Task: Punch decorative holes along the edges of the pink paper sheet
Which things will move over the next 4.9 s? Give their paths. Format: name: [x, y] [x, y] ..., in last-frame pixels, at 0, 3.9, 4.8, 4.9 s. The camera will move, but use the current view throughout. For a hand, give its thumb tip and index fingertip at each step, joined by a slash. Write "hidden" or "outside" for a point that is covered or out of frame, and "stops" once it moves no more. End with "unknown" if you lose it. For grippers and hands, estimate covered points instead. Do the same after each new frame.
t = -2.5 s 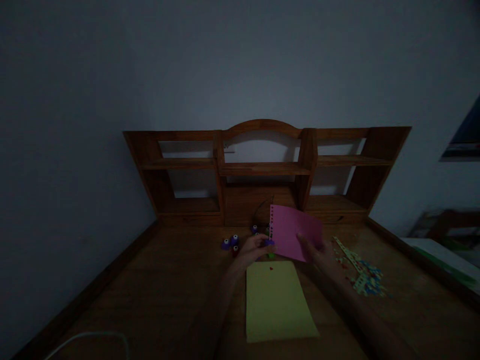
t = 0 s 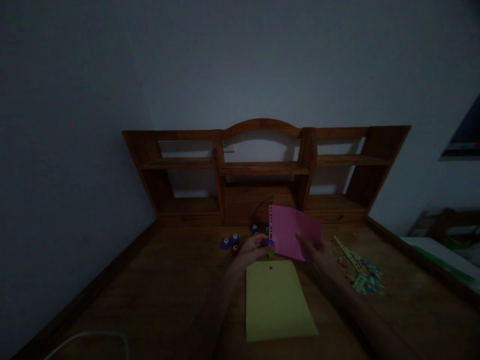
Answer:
pink paper sheet: [294, 233] [295, 222] stops
purple craft punch: [269, 243] [263, 234] [268, 238] [268, 238]
left hand: [276, 249]/[275, 242] [268, 233]/[267, 231] [275, 244]/[273, 231] [275, 244]/[273, 235]
right hand: [301, 235]/[299, 243] [299, 236]/[299, 237] [300, 233]/[303, 233] [300, 234]/[304, 232]

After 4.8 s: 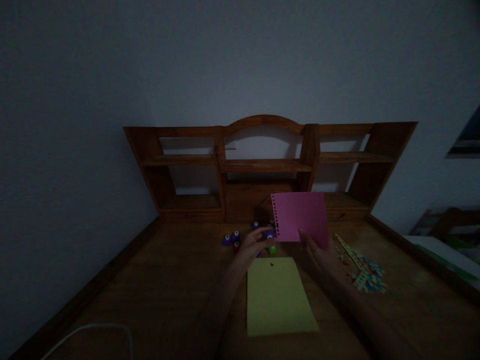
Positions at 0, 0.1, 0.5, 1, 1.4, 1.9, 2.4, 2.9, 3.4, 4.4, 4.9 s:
purple craft punch: [269, 235] [269, 235] [269, 233] [271, 236] [274, 240] [275, 241] [277, 242] [274, 241] [258, 228] [254, 226] [272, 236]
left hand: [277, 241]/[274, 228] [277, 241]/[275, 232] [271, 237]/[274, 232] [277, 241]/[276, 234] [281, 247]/[280, 237] [283, 248]/[282, 239] [286, 248]/[284, 241] [283, 245]/[281, 240] [264, 228]/[263, 225] [253, 220]/[253, 225] [276, 242]/[273, 234]
right hand: [302, 230]/[305, 230] [302, 231]/[306, 229] [302, 231]/[302, 234] [303, 233]/[305, 240] [303, 233]/[303, 243] [303, 234]/[304, 245] [301, 236]/[304, 247] [300, 236]/[301, 244] [303, 232]/[305, 242] [303, 231]/[307, 237] [308, 228]/[313, 239]

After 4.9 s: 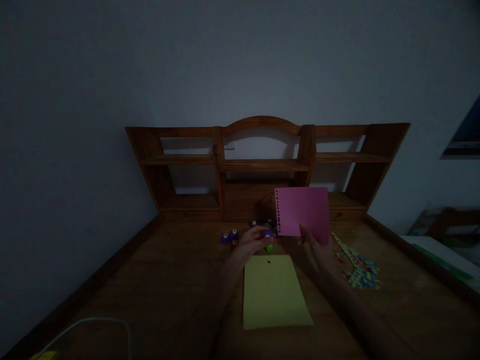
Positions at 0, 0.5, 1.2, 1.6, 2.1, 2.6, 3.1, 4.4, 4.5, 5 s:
purple craft punch: [269, 234] [271, 238] [269, 235] [267, 230] [270, 235] [272, 237] [271, 237] [258, 226] [252, 223] [242, 227]
left hand: [272, 240]/[269, 232] [276, 247]/[273, 235] [273, 240]/[271, 232] [267, 233]/[267, 227] [275, 240]/[271, 231] [278, 243]/[275, 234] [277, 242]/[274, 234] [257, 224]/[257, 223] [250, 220]/[251, 221] [240, 217]/[246, 223]
right hand: [302, 225]/[308, 236] [301, 227]/[303, 239] [295, 227]/[300, 236] [294, 229]/[297, 233] [295, 231]/[298, 234] [295, 232]/[298, 237] unknown

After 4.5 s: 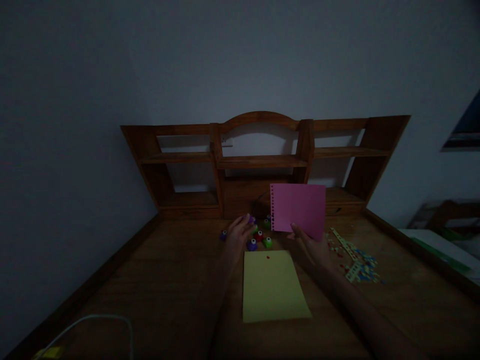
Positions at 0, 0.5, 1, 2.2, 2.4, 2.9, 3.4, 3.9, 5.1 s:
pink paper sheet: [298, 209] [296, 209] [292, 209] [290, 211] [284, 213] [276, 219] [269, 218] [217, 205] [231, 205]
purple craft punch: [251, 220] [241, 223] hidden hidden hidden hidden hidden [245, 235] [245, 235]
green craft punch: [268, 242] [268, 242] [268, 242] [268, 242] [268, 242] [268, 242] [268, 242] [268, 242] [273, 223]
left hand: [249, 217]/[249, 218] [239, 214]/[245, 219] unknown
right hand: [294, 225]/[296, 233] [296, 225]/[297, 236] [295, 224]/[298, 238] [295, 223]/[298, 234] [292, 225]/[295, 237] [288, 230]/[288, 236] [289, 230]/[287, 236] [289, 226]/[286, 230] [277, 223]/[278, 221]

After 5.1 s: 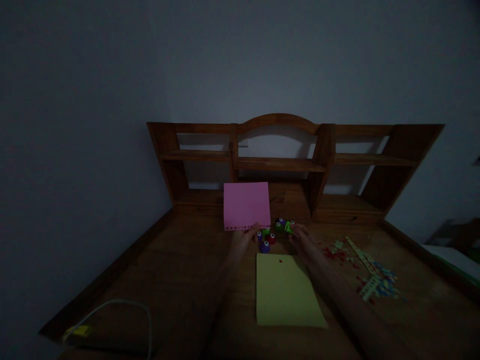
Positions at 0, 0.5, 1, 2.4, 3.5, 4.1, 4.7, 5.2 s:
pink paper sheet: [247, 206] [247, 211] [252, 216] [252, 220] [256, 219] [260, 216] stops
green craft punch: [289, 227] [288, 230] [287, 230] [281, 238] [277, 244] stops
left hand: [260, 224]/[255, 235] [266, 226]/[267, 237] [271, 231]/[269, 241] [270, 236]/[266, 247] [271, 237]/[269, 241] stops
right hand: [293, 228]/[292, 226] [291, 225]/[283, 228] [292, 227]/[286, 227] [285, 231]/[279, 242] [277, 238]/[274, 240] stops

